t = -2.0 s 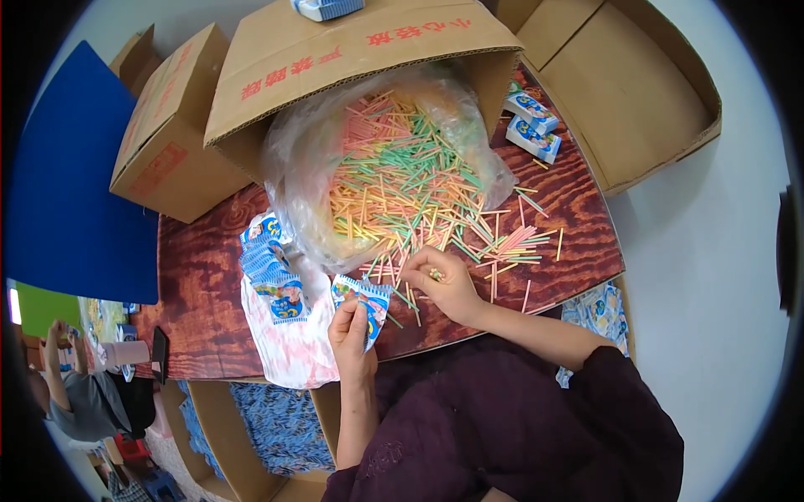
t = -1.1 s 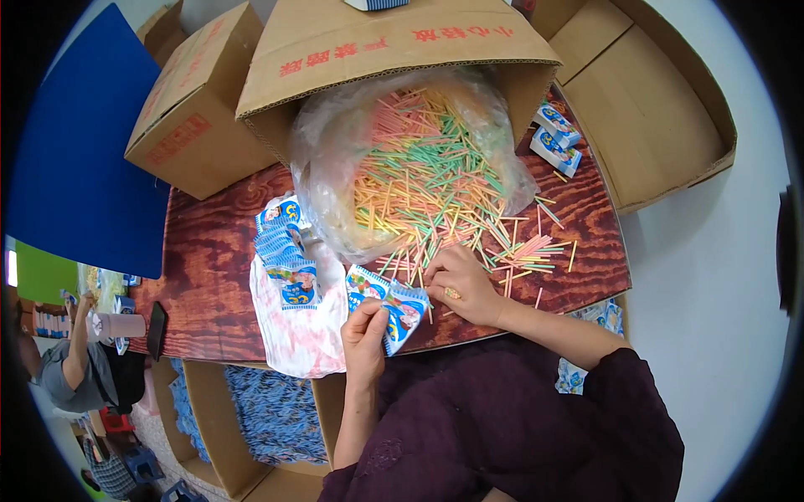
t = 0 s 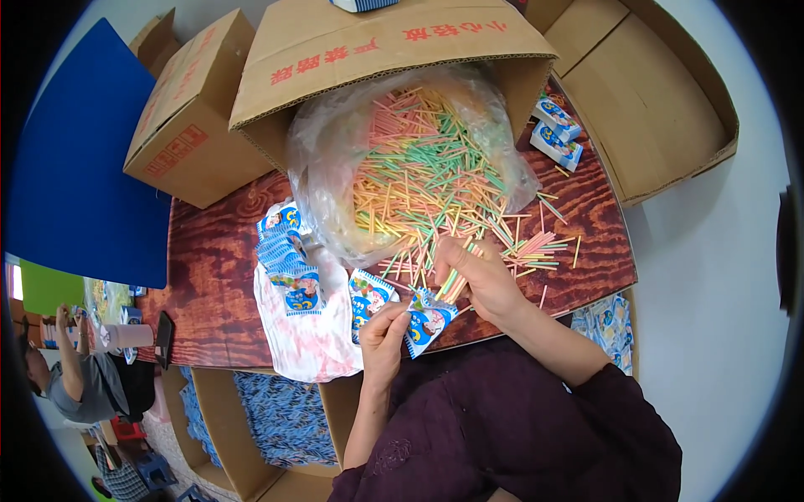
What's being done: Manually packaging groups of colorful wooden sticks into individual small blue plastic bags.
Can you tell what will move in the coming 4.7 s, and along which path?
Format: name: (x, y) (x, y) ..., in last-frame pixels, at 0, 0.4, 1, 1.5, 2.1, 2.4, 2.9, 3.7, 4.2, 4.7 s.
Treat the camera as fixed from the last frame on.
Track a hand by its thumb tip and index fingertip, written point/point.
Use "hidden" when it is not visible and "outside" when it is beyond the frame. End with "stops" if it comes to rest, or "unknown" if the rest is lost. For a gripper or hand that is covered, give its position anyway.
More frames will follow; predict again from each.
small blue printed plastic bag: (427, 323) (429, 323) (421, 307) (420, 296) (305, 299) (299, 295) (299, 303) stops
left hand: (406, 315)/(412, 309) (412, 313)/(418, 305) (403, 308)/(407, 298) (416, 330)/(395, 295) (306, 310)/(292, 293) (294, 289)/(289, 286) (157, 387)/(125, 382) outside (384, 295)/(396, 265) (373, 302)/(355, 300)
right hand: (449, 240)/(445, 278) (426, 281)/(431, 292) (430, 299)/(429, 286) (441, 298)/(439, 292) (340, 288)/(339, 284) (313, 284)/(304, 276) (426, 285)/(416, 284) (450, 304)/(442, 298) (449, 300)/(440, 296) (437, 300)/(428, 297)

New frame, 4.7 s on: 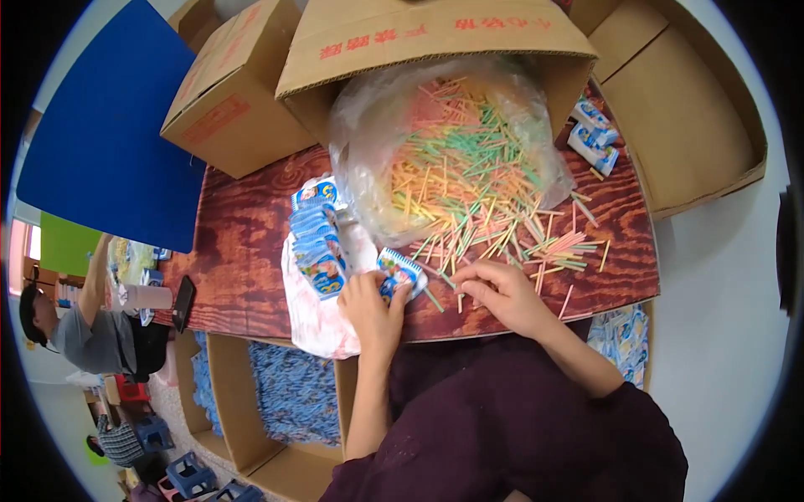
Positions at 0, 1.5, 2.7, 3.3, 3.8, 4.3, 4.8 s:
small blue printed plastic bag: (398, 275) (396, 295) (421, 289) (416, 294) (428, 291) (421, 283) (428, 230)
bundle of pink sticks: hidden hidden hidden hidden (479, 104) (486, 155) (475, 209)
left hand: (401, 283)/(384, 279) (389, 297)/(379, 287) (405, 296)/(405, 296) (400, 303)/(400, 304) (412, 302)/(411, 303) (409, 295)/(410, 298) (420, 243)/(426, 241)
right hand: (466, 285)/(457, 282) (407, 288)/(417, 281) (429, 111)/(429, 108) (436, 100)/(438, 95) (470, 107)/(470, 104) (474, 151)/(469, 156) (466, 209)/(468, 224)

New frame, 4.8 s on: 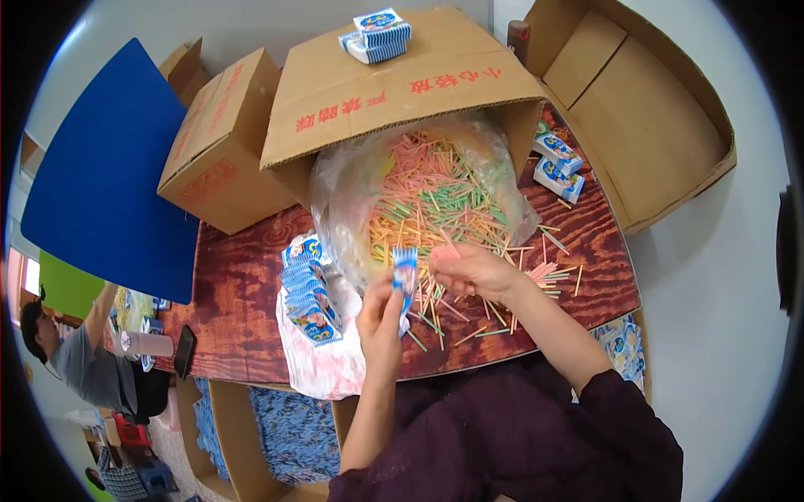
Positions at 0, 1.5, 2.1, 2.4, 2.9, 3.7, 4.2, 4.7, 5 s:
small blue printed plastic bag: (403, 279) (412, 302) (404, 334) (417, 342) (413, 341) (445, 340) stops
bundle of pink sticks: (445, 256) (458, 297) (472, 320) (481, 337) (486, 320) (474, 302) (468, 309) (461, 312) (460, 306)
left hand: (397, 292)/(402, 289) (409, 316)/(413, 312) (402, 340)/(402, 336) (411, 350)/(412, 344) (405, 348)/(404, 342) (430, 345)/(431, 335) (425, 348)/(428, 340) (425, 345)/(427, 337) (421, 341)/(422, 333)
right hand: (436, 257)/(439, 270) (432, 304)/(434, 310) (439, 324)/(436, 322) (441, 340)/(436, 336) (452, 328)/(434, 330) (475, 263)/(437, 288) (455, 278)/(429, 302) (450, 277)/(421, 300) (432, 303)/(410, 310)

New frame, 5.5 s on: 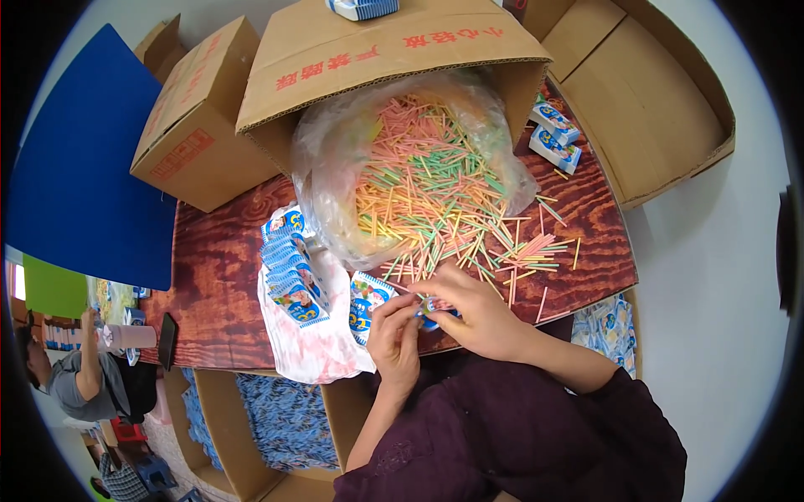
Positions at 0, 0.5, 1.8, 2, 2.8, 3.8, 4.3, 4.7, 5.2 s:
small blue printed plastic bag: (433, 312) (430, 313) (436, 337) (427, 344) (425, 342) (303, 310) stops
left hand: (416, 319)/(414, 311) (426, 324)/(424, 312) (436, 338)/(436, 322) (429, 339)/(431, 320) (431, 343)/(431, 319) (305, 317)/(293, 309) (353, 326)/(338, 315) (376, 317)/(373, 308) (370, 316)/(368, 312)
right hand: (432, 320)/(415, 285) (437, 311)/(436, 292) (450, 337)/(448, 324) (448, 335)/(441, 327) (444, 346)/(432, 335) (427, 350)/(416, 335) (443, 343)/(433, 329) (448, 348)/(440, 333) (436, 338)/(430, 330)

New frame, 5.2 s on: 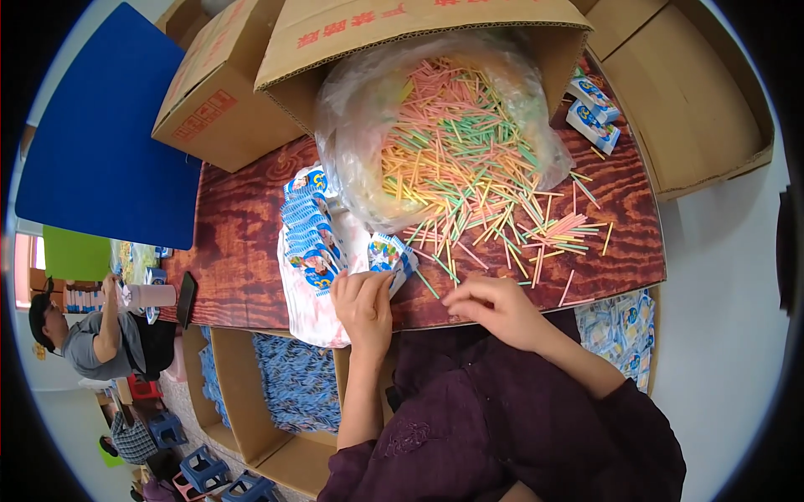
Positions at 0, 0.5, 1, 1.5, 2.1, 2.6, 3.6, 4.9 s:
small blue printed plastic bag: (391, 262) (433, 299) (435, 292) (440, 293) (423, 298) (523, 291) (409, 292) (393, 269)
bundle of peach and pink sticks: (564, 228) (564, 228) (564, 228) (558, 217) (550, 204) (500, 172) (510, 182) (469, 279)
left hand: (388, 281)/(387, 277) (423, 298)/(410, 301) (416, 294)/(413, 299) (421, 296)/(421, 297) (405, 301)/(406, 301) (505, 286)/(506, 273) (396, 290)/(401, 290) (381, 273)/(386, 267)
right hand: (454, 310)/(449, 302) (428, 288)/(437, 282) (520, 267)/(519, 242) (565, 237)/(559, 221) (547, 212)/(549, 210) (493, 182)/(489, 192) (494, 182)/(484, 191) (445, 285)/(448, 275)

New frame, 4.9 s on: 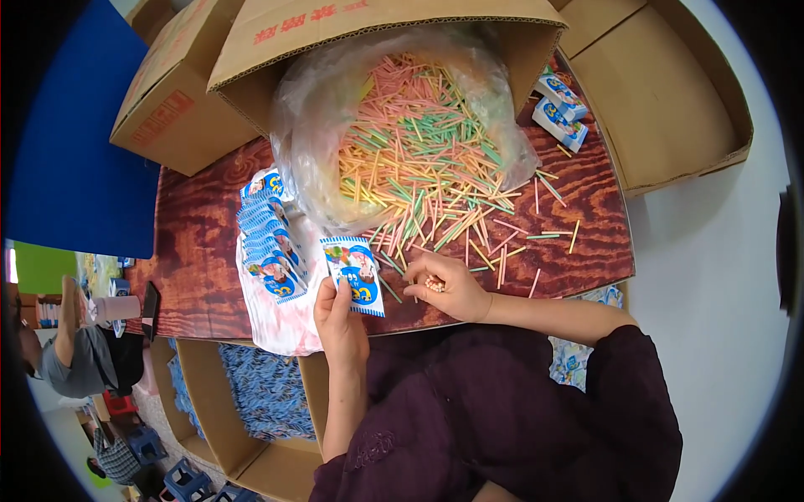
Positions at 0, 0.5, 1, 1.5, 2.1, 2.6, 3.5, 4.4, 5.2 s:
small blue printed plastic bag: (354, 275) (342, 292) (421, 306) (411, 307) (411, 304) (425, 310) (413, 328) (410, 322) (396, 314)
bundle of peach and pink sticks: (433, 282) (446, 267) (460, 251) (449, 285) (449, 255) (434, 275) hidden hidden hidden
left hand: (343, 279)/(348, 273) (331, 298)/(335, 284) (399, 306)/(405, 309) (401, 308)/(403, 312) (398, 313)/(398, 305) (412, 316)/(417, 303) (403, 329)/(415, 305) (398, 331)/(407, 306) (409, 324)/(411, 307)
right hand: (409, 289)/(412, 278) (423, 312)/(421, 302) (449, 201)/(433, 209) (419, 294)/(423, 293) (454, 200)/(431, 213) (429, 226)/(408, 248) (438, 330)/(409, 300) (471, 186)/(466, 169) (416, 326)/(414, 330)

